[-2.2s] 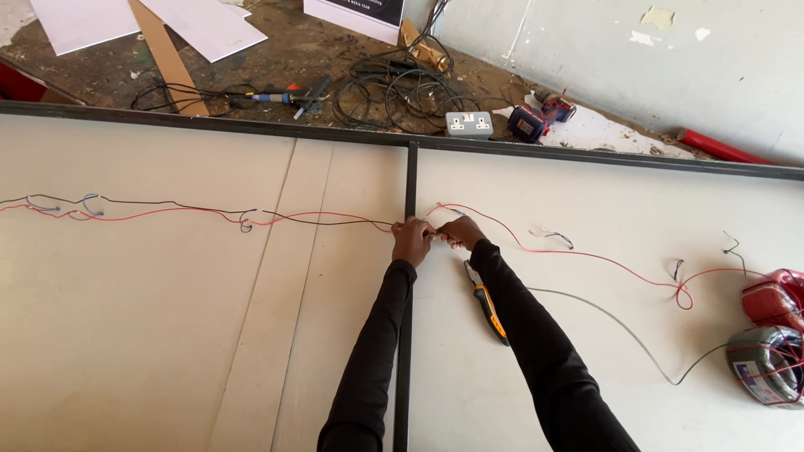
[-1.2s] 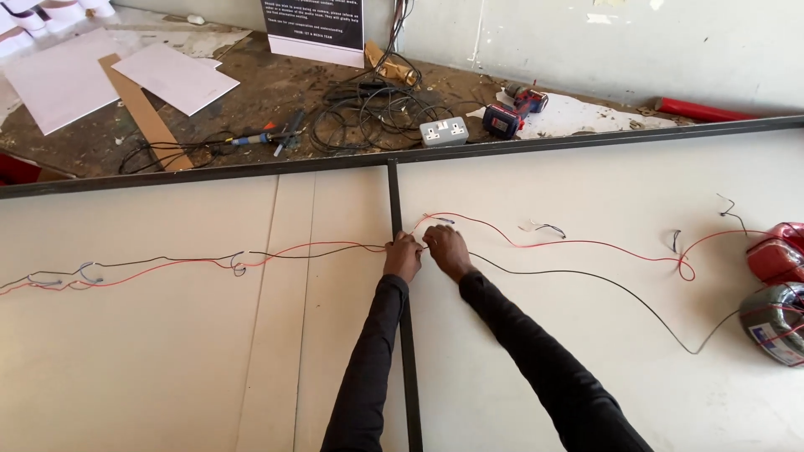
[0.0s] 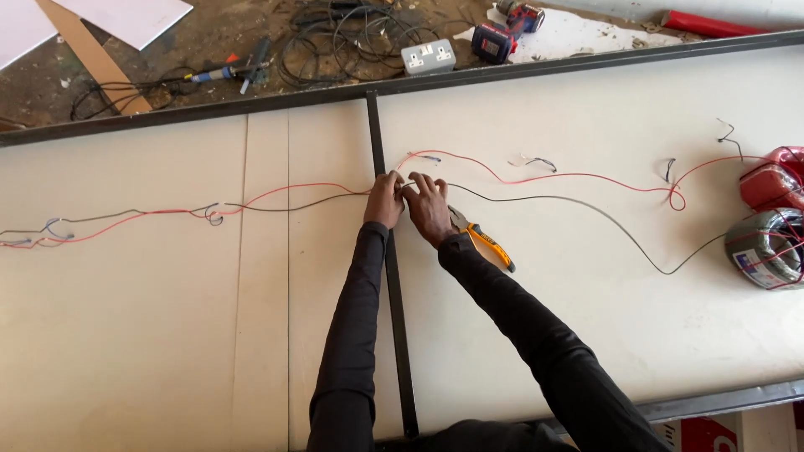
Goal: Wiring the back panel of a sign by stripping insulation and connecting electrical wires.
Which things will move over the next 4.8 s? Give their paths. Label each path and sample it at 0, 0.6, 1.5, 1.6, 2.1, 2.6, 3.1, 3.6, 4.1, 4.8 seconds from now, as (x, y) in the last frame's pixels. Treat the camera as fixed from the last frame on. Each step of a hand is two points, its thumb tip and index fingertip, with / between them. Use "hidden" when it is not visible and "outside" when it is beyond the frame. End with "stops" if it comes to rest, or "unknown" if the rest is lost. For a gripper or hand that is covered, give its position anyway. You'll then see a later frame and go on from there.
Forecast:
left hand: (399, 191)/(401, 181) (403, 192)/(399, 184) (404, 191)/(404, 192) (406, 193)/(408, 192) (406, 192)/(410, 188) (412, 187)/(414, 185) (414, 196)/(413, 193) (413, 189)/(415, 184) (412, 190)/(417, 186) (411, 190)/(411, 190)
right hand: (406, 194)/(405, 196) (408, 176)/(407, 180) (404, 201)/(406, 200) (405, 202)/(408, 199) (415, 194)/(410, 189) (417, 190)/(412, 187) (419, 184)/(419, 189) (426, 183)/(423, 186) (425, 186)/(427, 188) (417, 196)/(414, 193)

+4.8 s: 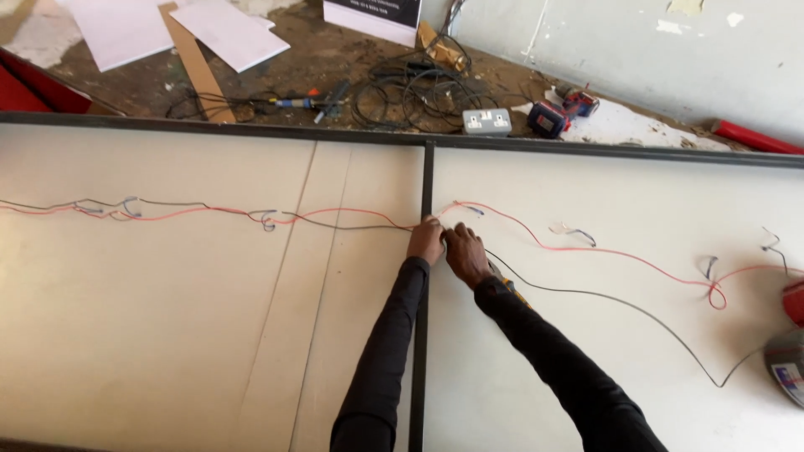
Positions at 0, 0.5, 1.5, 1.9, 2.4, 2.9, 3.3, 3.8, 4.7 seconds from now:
left hand: (443, 234)/(443, 234) (447, 233)/(445, 226) (443, 233)/(445, 233) (440, 240)/(442, 237) (440, 233)/(441, 235) (436, 230)/(439, 231) (432, 230)/(436, 230) (440, 230)/(443, 232) (405, 213)/(406, 207)
right hand: (448, 241)/(446, 238) (454, 227)/(458, 232) (449, 240)/(442, 222) (447, 237)/(448, 237) (446, 226)/(449, 234) (460, 223)/(458, 224) (443, 225)/(441, 223) (450, 236)/(447, 239) (446, 223)/(447, 237)

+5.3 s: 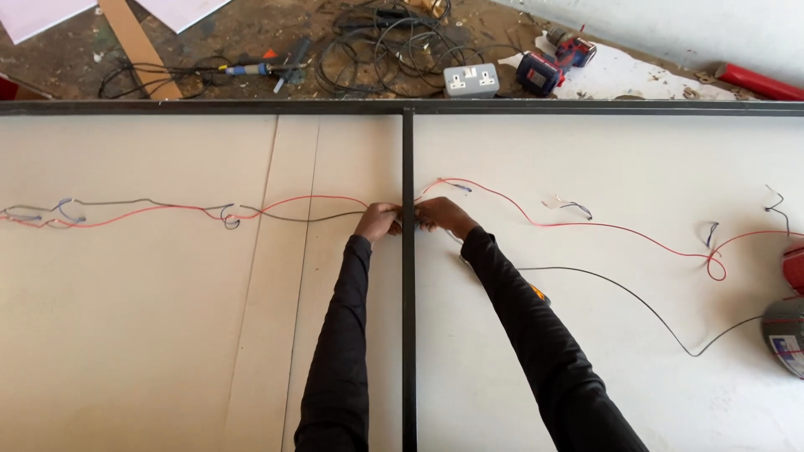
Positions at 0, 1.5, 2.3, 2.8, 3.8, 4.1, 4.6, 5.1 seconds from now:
long red wire: (441, 180) (441, 188) (427, 190) (429, 192) (430, 199) (427, 196) (437, 200) (428, 200)
long black wire: (412, 220) (422, 233) stops
left hand: (399, 213)/(406, 208) (411, 201)/(405, 193) (423, 196)/(424, 196) stops
right hand: (421, 207)/(411, 211) (434, 201)/(429, 195) (425, 188)/(426, 187) (431, 187)/(433, 191) (429, 199)/(432, 201) (432, 191)/(432, 193) (439, 187)/(450, 194) (429, 201)/(430, 202)

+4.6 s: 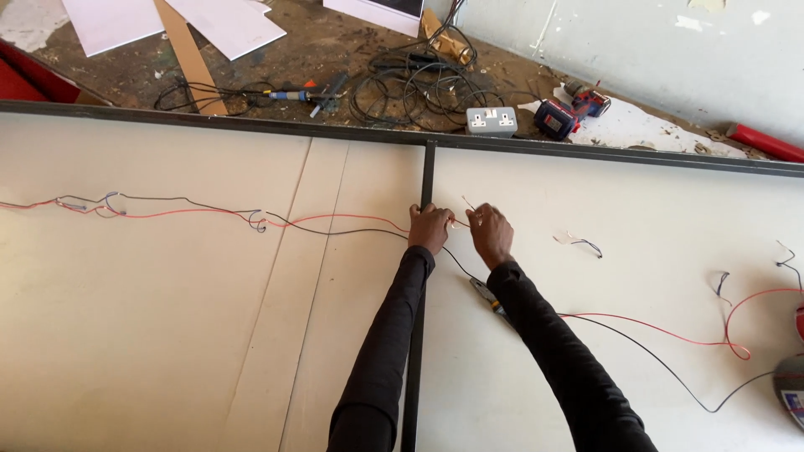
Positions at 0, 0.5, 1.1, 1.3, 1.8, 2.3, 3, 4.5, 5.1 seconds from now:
long red wire: (461, 223) (452, 224) (451, 217) (449, 224) (450, 224) (451, 224) (441, 221) (449, 221) (449, 219)
right hand: (463, 212)/(473, 220) (453, 225)/(453, 226) (451, 216)/(456, 216) (445, 223)/(454, 218) stops

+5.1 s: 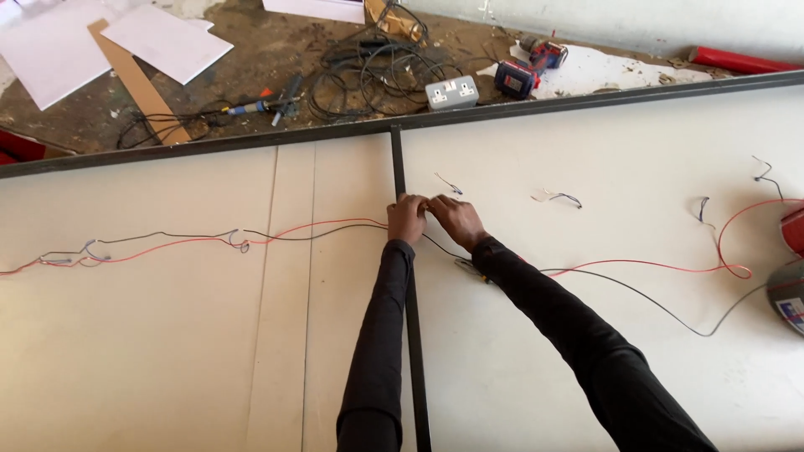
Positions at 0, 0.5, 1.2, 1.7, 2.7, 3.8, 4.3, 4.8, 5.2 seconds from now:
orange-handled pliers: (482, 275) (482, 275) (482, 275) (482, 275) (482, 275) (482, 275) (570, 271) (452, 211) (437, 213)
long red wire: (426, 203) (430, 205) (426, 200) (425, 203) (457, 228) (458, 198) (453, 196) (451, 190) (446, 187)
long black wire: (428, 239) (428, 239) (428, 239) (428, 239) (463, 231) (458, 197) (449, 226) stops
left hand: (424, 204)/(429, 204) (423, 202)/(426, 200) (421, 201)/(424, 199) (422, 206)/(426, 203) (454, 229)/(457, 227) (450, 199)/(447, 197) (444, 201)/(442, 199) (444, 195)/(441, 195) (442, 191)/(438, 193)
right hand: (428, 208)/(430, 207) (436, 208)/(435, 211) (427, 196)/(428, 199) (429, 215)/(430, 198) (453, 237)/(457, 230) (473, 261)/(490, 245) (493, 285)/(495, 292) (450, 228)/(453, 228) (445, 226)/(449, 231)

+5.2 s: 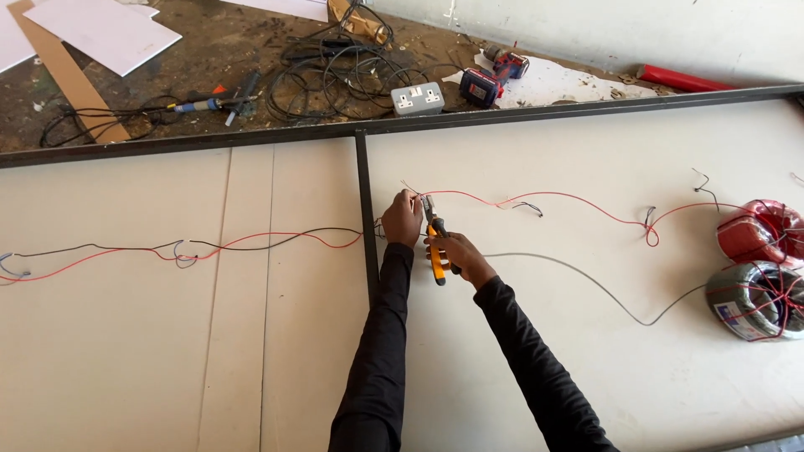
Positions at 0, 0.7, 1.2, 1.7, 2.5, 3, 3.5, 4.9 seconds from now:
orange-handled pliers: (436, 235) (445, 236) (435, 231) (437, 220) (432, 209) stops
left hand: (419, 198)/(416, 201) (418, 199)/(415, 200) (417, 197)/(413, 198) (417, 198)/(413, 198) (388, 211)/(395, 205) (388, 212)/(393, 211) (385, 206)/(392, 205) (420, 217)/(422, 213)
right hand: (424, 235)/(427, 239) (440, 238)/(431, 238) (424, 229)/(424, 231) (424, 219)/(431, 219) (442, 204)/(445, 206) (434, 209)/(441, 208) (431, 217)/(442, 214) (431, 211)/(453, 205)

